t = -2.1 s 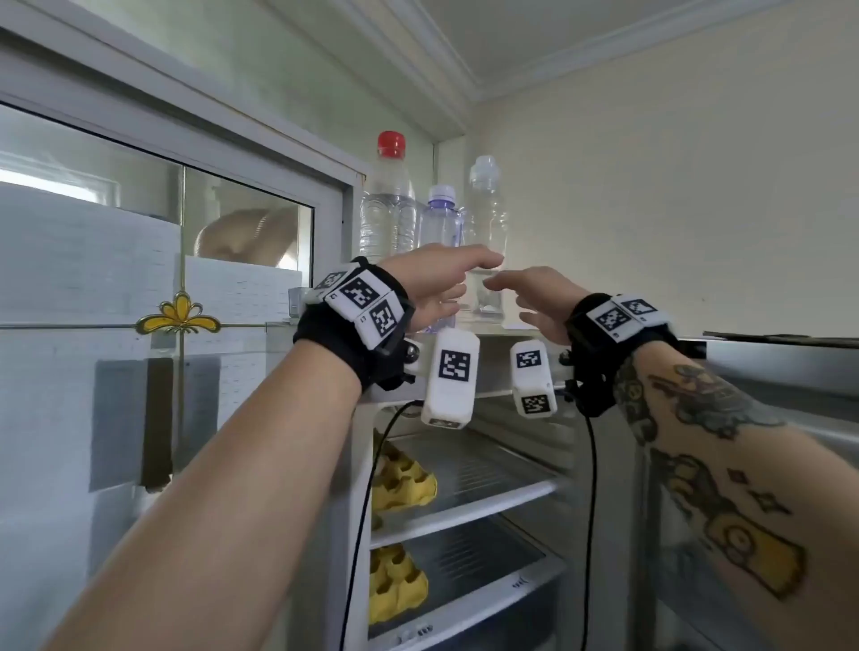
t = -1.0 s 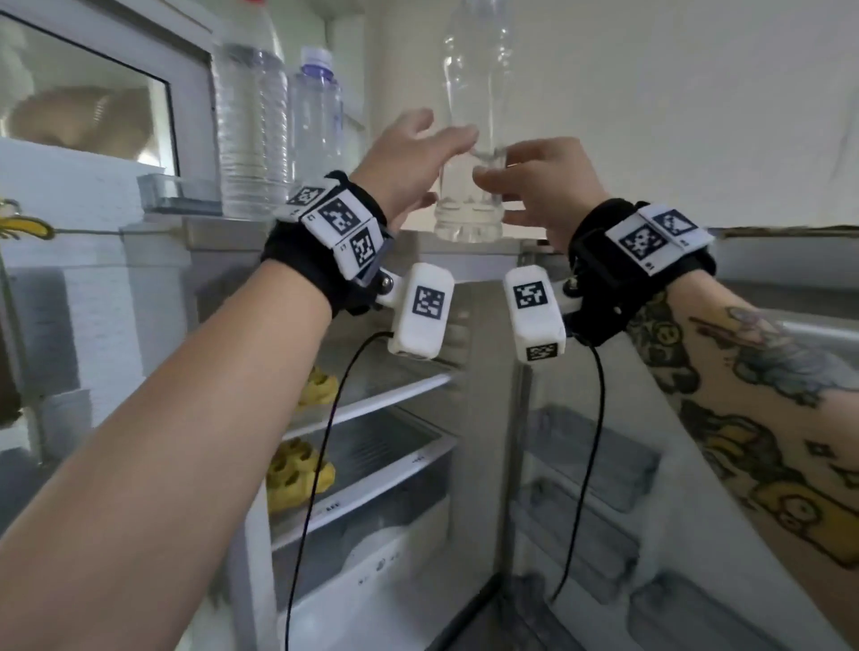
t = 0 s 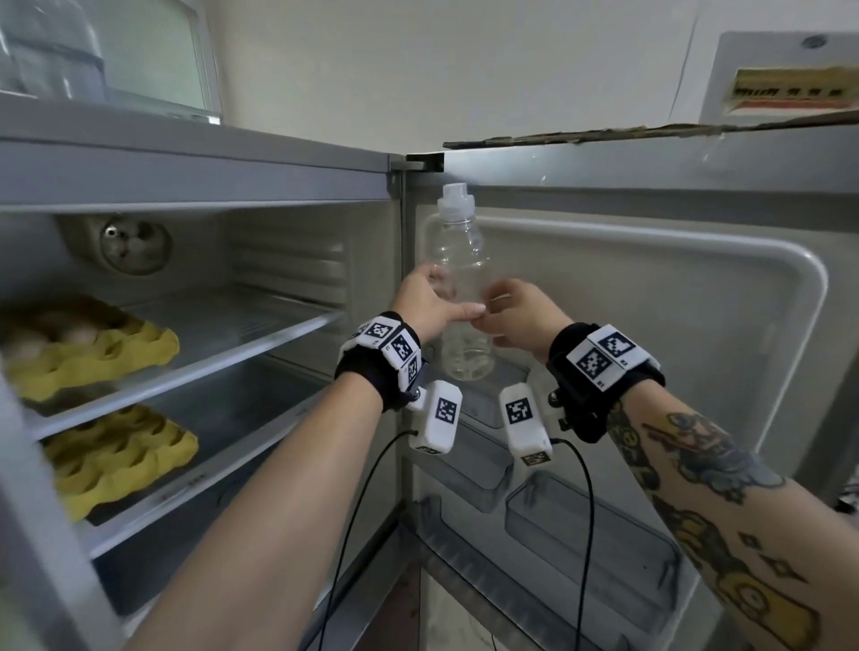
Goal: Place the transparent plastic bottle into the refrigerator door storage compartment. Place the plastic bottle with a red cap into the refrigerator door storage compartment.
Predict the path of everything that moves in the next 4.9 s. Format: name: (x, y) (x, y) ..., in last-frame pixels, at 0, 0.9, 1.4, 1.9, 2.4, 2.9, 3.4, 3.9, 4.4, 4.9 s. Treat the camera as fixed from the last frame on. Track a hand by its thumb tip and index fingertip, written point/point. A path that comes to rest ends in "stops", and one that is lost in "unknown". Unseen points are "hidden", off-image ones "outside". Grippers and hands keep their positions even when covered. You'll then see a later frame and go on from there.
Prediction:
transparent plastic bottle with white cap: (462, 285) (500, 312) (504, 314) (490, 309) stops
plastic bottle with red cap: outside outside outside outside outside outside outside outside (434, 229) (451, 306)
left hand: (484, 310)/(450, 279) (515, 344)/(487, 313) (515, 344)/(486, 315) (496, 295)/(455, 277) (287, 72)/(238, 44) outside outside outside (464, 254)/(427, 231) (474, 323)/(446, 298)
right hand: (469, 319)/(480, 300) (502, 358)/(513, 325) (504, 361)/(517, 332) (513, 324)/(551, 285) (291, 113)/(337, 99) outside outside outside (446, 279)/(448, 236) (470, 272)/(476, 237)

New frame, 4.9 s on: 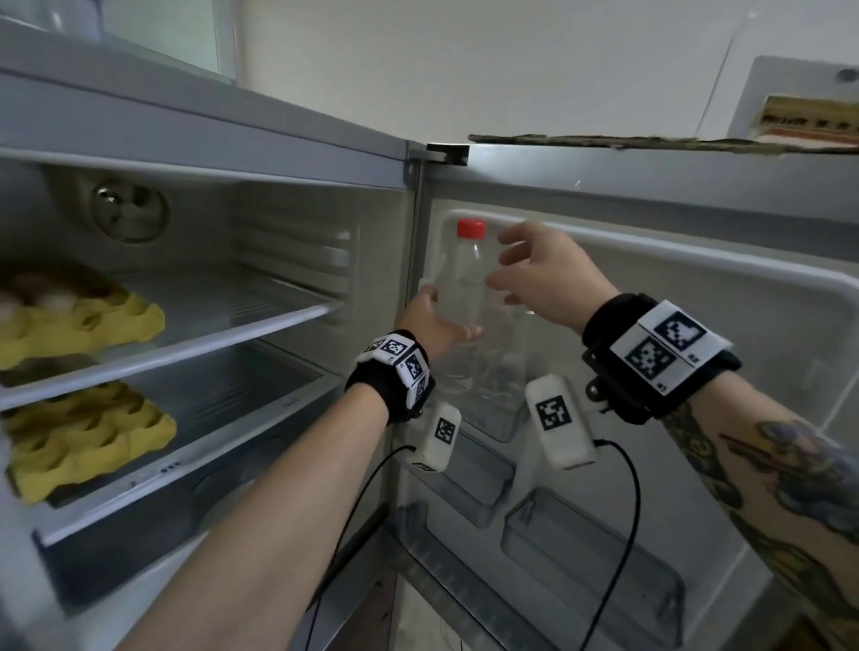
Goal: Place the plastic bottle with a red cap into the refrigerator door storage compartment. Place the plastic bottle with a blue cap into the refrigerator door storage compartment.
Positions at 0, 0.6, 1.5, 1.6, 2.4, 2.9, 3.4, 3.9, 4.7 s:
transparent plastic bottle with white cap: (507, 338) (507, 338) (530, 329) (528, 329) (536, 325) (539, 324) (548, 314) stops
plastic bottle with red cap: (460, 309) (471, 315) (478, 318) (478, 318) (482, 312) (486, 314) (503, 293) stops
bluish plastic bottle with pale blue cap: (60, 16) (60, 16) (60, 16) (60, 16) (60, 16) (60, 16) (60, 16) (60, 16) outside
left hand: (482, 330)/(454, 300) (493, 335)/(456, 310) (509, 360)/(456, 301) (509, 360)/(458, 300) (499, 340)/(460, 301) (508, 336)/(462, 313) (498, 292)/(450, 263) outside outside
right hand: (486, 275)/(496, 238) (491, 285)/(490, 263) (507, 307)/(551, 278) (506, 315)/(547, 284) (513, 319)/(545, 281) (526, 315)/(557, 285) (534, 294)/(590, 242) (295, 102)/(362, 41) outside

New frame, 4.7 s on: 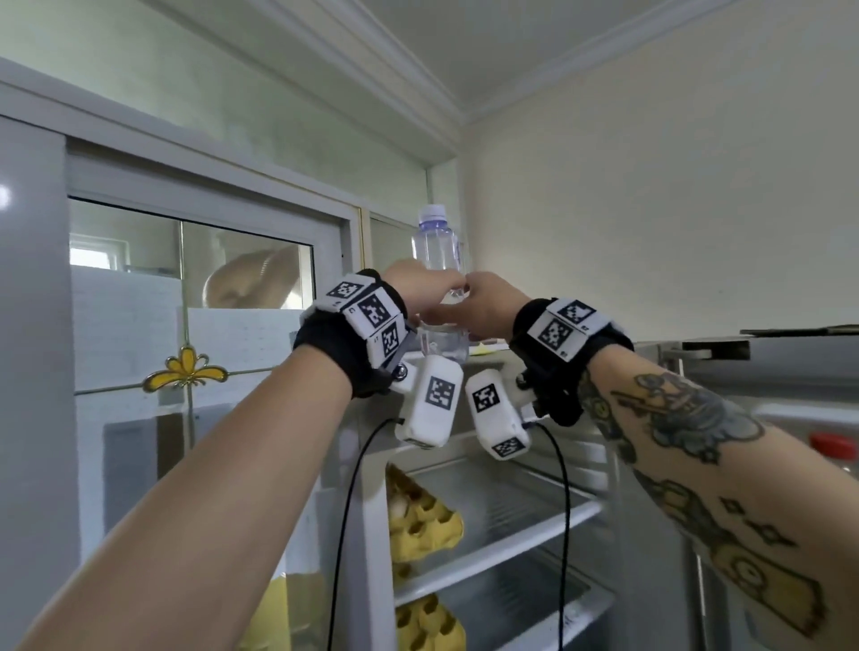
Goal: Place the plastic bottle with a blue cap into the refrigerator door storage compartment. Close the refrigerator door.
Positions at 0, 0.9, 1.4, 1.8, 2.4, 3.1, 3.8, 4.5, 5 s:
bluish plastic bottle with pale blue cap: (438, 282) (821, 526) (788, 519) (765, 522) (777, 519) (798, 546) (811, 567) stops
left hand: (465, 278)/(437, 290) outside/(796, 485) (850, 536)/(762, 487) (817, 527)/(743, 500) (830, 524)/(754, 501) (857, 566)/(756, 519) outside outside outside
right hand: (419, 315)/(440, 315) outside outside outside outside outside outside outside unknown

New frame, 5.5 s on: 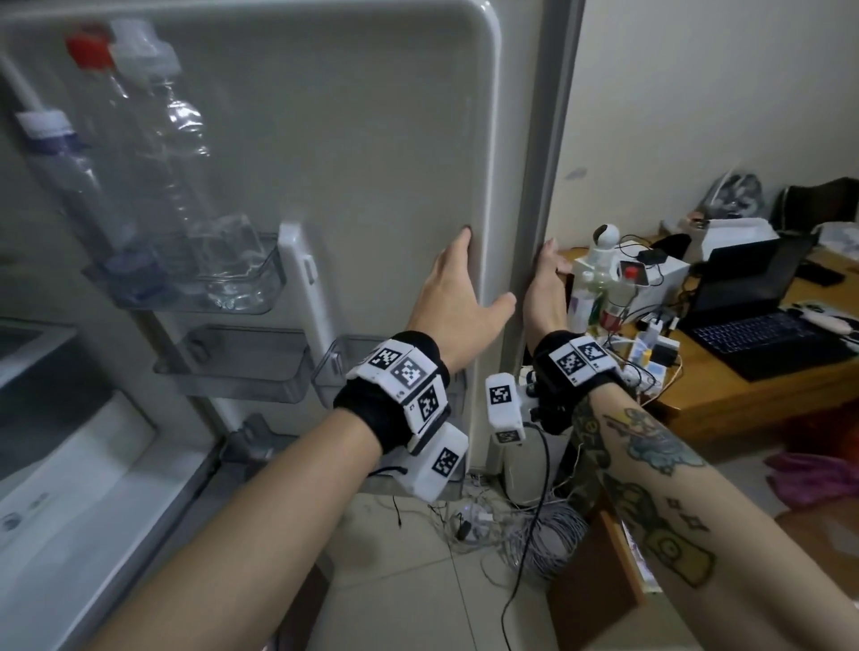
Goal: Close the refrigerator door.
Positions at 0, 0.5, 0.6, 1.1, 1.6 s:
refrigerator door: (329, 221) (308, 261) (283, 284) (51, 460) outside
left hand: (508, 291)/(461, 226) (498, 363)/(429, 274) (478, 400)/(404, 300) outside unknown
right hand: (556, 242)/(526, 246) (554, 292)/(528, 295) (547, 322)/(519, 326) outside/(238, 629) outside

